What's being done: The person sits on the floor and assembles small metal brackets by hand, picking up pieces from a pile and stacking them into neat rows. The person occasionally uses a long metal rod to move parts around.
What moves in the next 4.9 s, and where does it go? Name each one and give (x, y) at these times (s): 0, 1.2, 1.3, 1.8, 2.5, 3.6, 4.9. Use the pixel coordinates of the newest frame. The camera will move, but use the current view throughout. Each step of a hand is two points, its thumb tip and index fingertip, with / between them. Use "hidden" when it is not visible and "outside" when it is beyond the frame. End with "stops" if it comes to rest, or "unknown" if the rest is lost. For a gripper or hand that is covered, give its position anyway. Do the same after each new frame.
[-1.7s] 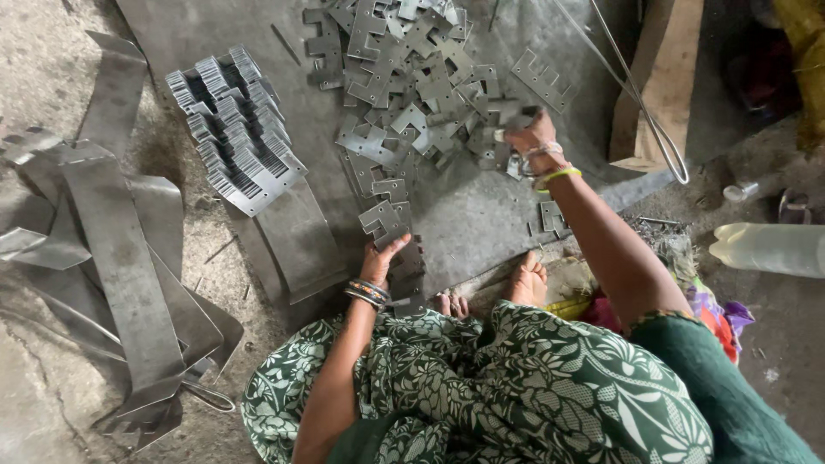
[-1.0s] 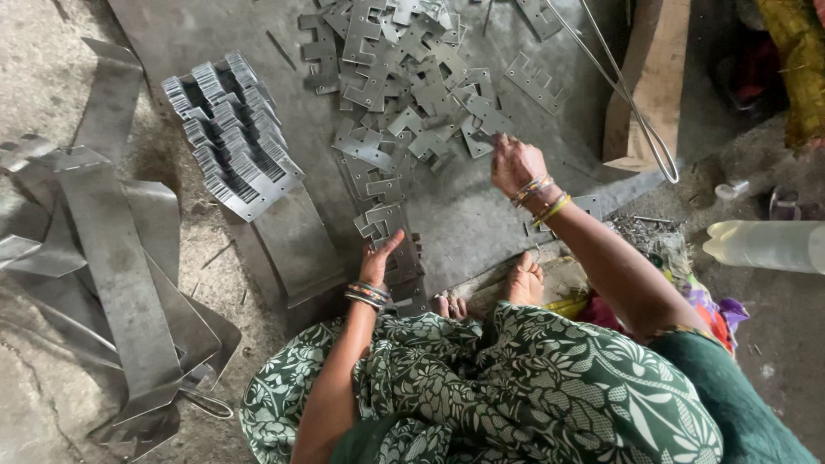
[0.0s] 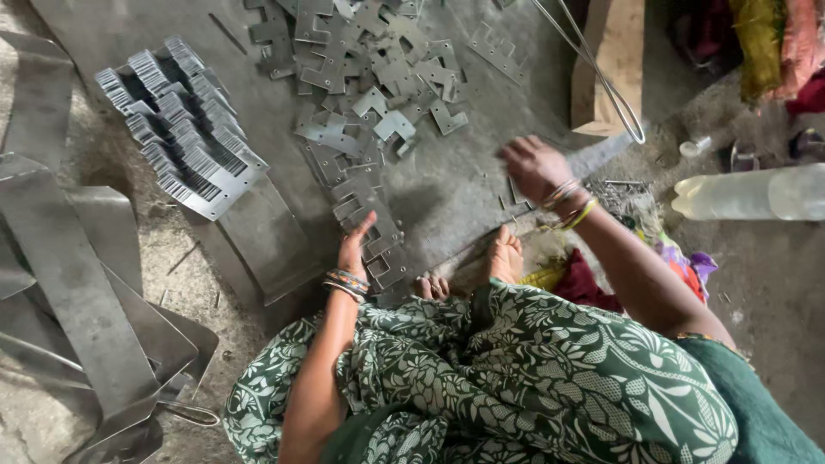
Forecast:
bunch of notched metal plates: (374, 235) (363, 235) (364, 233) (357, 240) (354, 232) (362, 237) (365, 230)
left hand: (364, 215)/(369, 208) (339, 215)/(361, 213) (336, 210)/(356, 204) (338, 226)/(351, 216) (349, 214)/(353, 208) (347, 219)/(362, 205) (338, 215)/(349, 214)
right hand: (512, 167)/(502, 151) (402, 159)/(394, 132) (392, 164)/(379, 138) (368, 147)/(357, 126) (397, 186)/(377, 168) (420, 172)/(406, 158) (390, 145)/(374, 137)

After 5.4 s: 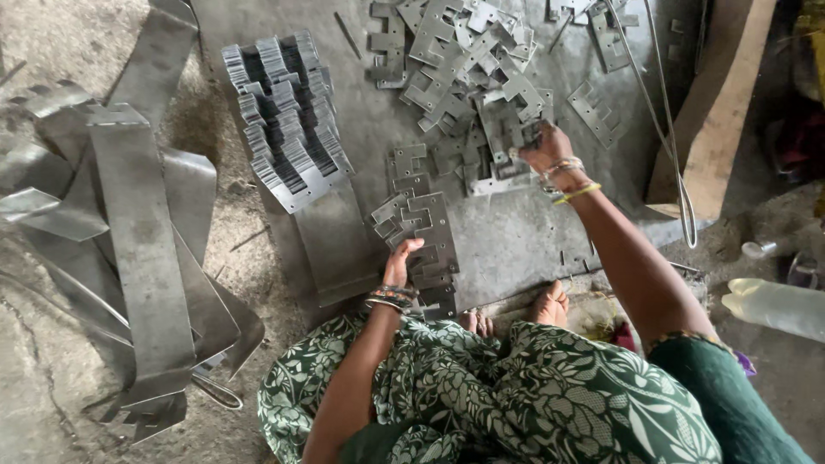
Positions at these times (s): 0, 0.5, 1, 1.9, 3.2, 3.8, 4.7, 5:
left hand: (415, 239)/(423, 237) (416, 233)/(423, 230) (413, 231)/(424, 229) (405, 230)/(414, 221) (410, 230)/(420, 232) (409, 225)/(420, 228) (421, 230)/(425, 225) (425, 229)/(436, 226)
right hand: (515, 156)/(522, 133) (495, 165)/(510, 138) (493, 189)/(489, 170) (519, 126)/(525, 102) (522, 168)/(550, 144) (488, 179)/(482, 150) (533, 209)/(533, 199) (504, 221)/(492, 219)

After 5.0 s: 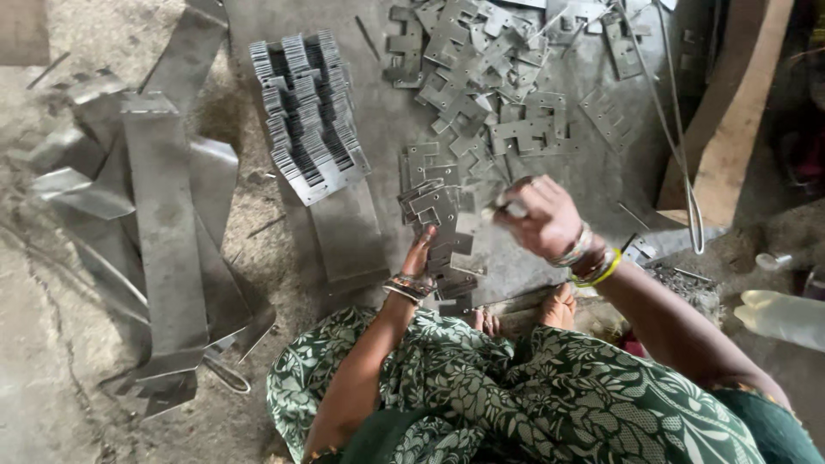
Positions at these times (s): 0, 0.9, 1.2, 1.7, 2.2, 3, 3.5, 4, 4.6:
bunch of notched metal plates: (441, 238) (366, 234) (345, 249) (354, 252) (360, 234) (352, 249) (321, 168) hidden hidden
long row of stacked metal plates: (307, 116) (307, 116) (307, 116) (307, 116) (307, 116) (307, 116) (304, 99) (307, 106) (309, 106)
left hand: (434, 224)/(446, 223) (370, 254)/(364, 221) (349, 237)/(318, 202) (283, 210)/(322, 203) (292, 206)/(322, 179) (303, 233)/(308, 210) (255, 142)/(244, 123) (232, 113)/(230, 97) (231, 45)/(224, 23)
right hand: (513, 215)/(501, 212) (385, 254)/(382, 188) (383, 258)/(370, 219) (381, 257)/(367, 214) (376, 252)/(388, 184) (375, 259)/(350, 214) (342, 207)/(348, 130) (320, 129)/(353, 64) (306, 93)/(302, 46)

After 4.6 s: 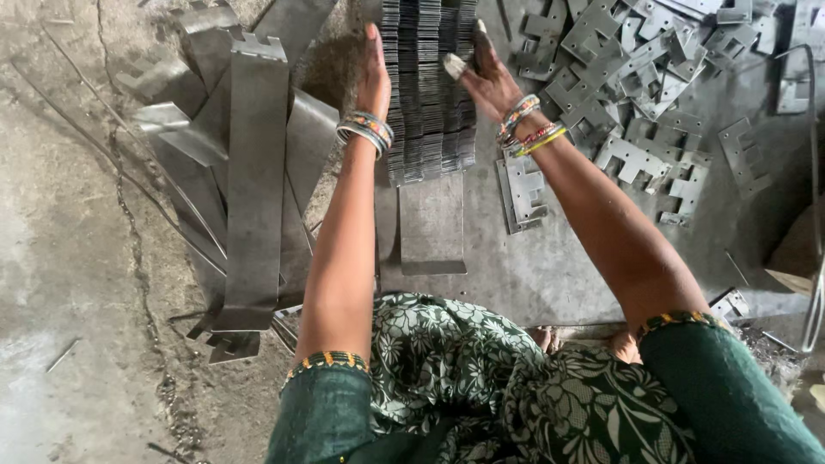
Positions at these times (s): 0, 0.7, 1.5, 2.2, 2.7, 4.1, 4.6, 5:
small bunch of notched metal plates: (522, 193) (522, 193) (522, 193) (528, 208) (511, 205) (513, 243) (519, 239) (511, 238)
E-shaped metal plate: (728, 307) (725, 307) (722, 308) (694, 261) (670, 243) (648, 270) (640, 267) (638, 258)
left hand: (386, 8)/outside (429, 110)/(421, 95) (551, 281)/(545, 272) (548, 186)/(565, 177) (509, 188)/(537, 180) (502, 259)/(518, 220) (503, 263)/(523, 207) (491, 260)/(509, 207)
right hand: (439, 72)/(446, 16) (562, 182)/(587, 135) (703, 318)/(733, 330) (722, 279)/(721, 262) (685, 235)/(678, 221) (667, 279)/(672, 263) (658, 284)/(665, 267) (657, 279)/(666, 259)

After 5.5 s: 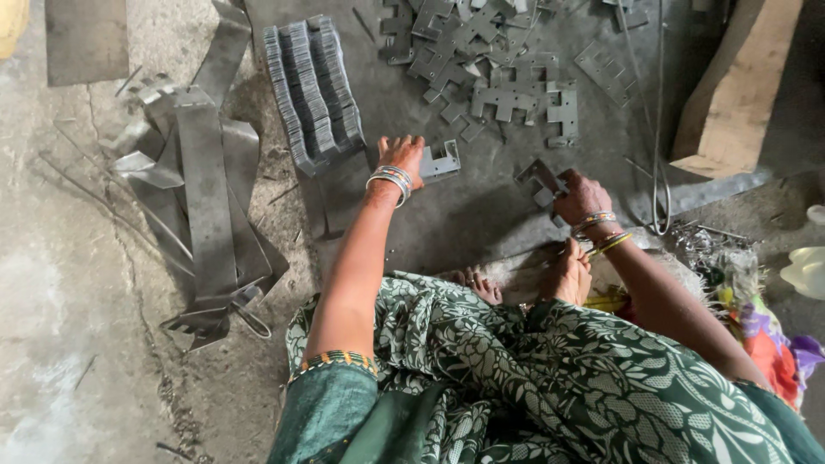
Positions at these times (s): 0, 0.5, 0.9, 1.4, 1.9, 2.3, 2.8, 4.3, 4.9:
small bunch of notched metal plates: (434, 161) (448, 170) (433, 160) (434, 173) (432, 189) (440, 181) (439, 176) (441, 186) (422, 197)
E-shaped metal plate: (543, 186) (543, 185) (538, 157) (587, 121) hidden hidden hidden hidden hidden
E-shaped metal plate: (562, 113) (562, 113) (562, 113) (562, 113) (555, 110) (486, 124) hidden hidden hidden
E-shaped metal plate: (504, 103) (504, 103) (504, 103) (504, 103) (504, 103) (504, 103) (492, 140) hidden hidden
left hand: (420, 184)/(419, 139) (441, 185)/(442, 160) (452, 168)/(442, 164) (438, 198)/(451, 159) (432, 192)/(424, 185) (436, 165)/(444, 170) (434, 172)/(450, 169) (418, 173)/(430, 174) (407, 182)/(425, 182)
right hand: (556, 195)/(561, 175) (557, 190)/(558, 170) (549, 159)/(546, 141) (562, 116)/(566, 98) (549, 113)/(575, 100) (501, 134)/(502, 97) (507, 139)/(501, 112) (485, 142)/(478, 112) (439, 82)/(468, 22)

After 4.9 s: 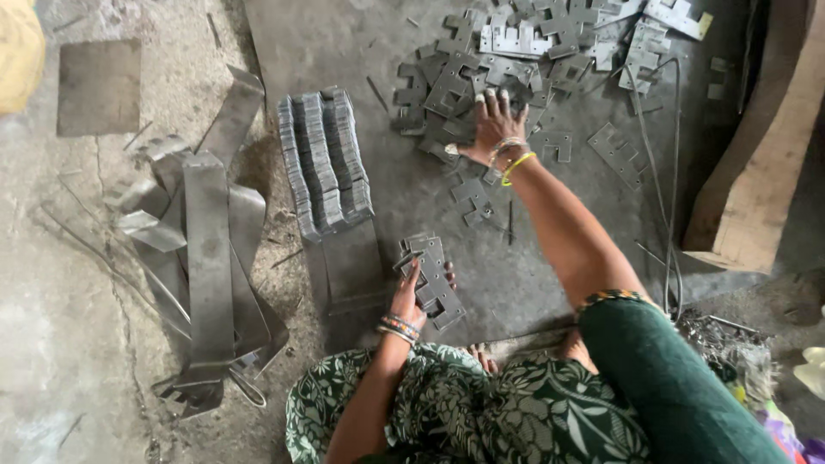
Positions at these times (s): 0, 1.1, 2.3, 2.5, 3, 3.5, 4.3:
E-shaped metal plate: hidden (493, 265) (493, 265) (493, 265) (493, 265) (493, 265) (518, 234)
E-shaped metal plate: hidden hidden (458, 180) (452, 177) (456, 183) (493, 203) hidden
left hand: (415, 261)/(433, 257) (400, 262)/(430, 261) (384, 260)/(417, 250) (393, 256)/(432, 256) (420, 271)/(437, 269) (403, 256)/(423, 252) (433, 267)/(441, 259)
right hand: (452, 161)/(484, 103) (495, 169)/(477, 140) (453, 232)/(459, 202) (470, 199)/(469, 181) (467, 201)/(464, 178) (479, 217)/(488, 191) (550, 236)/(537, 208)

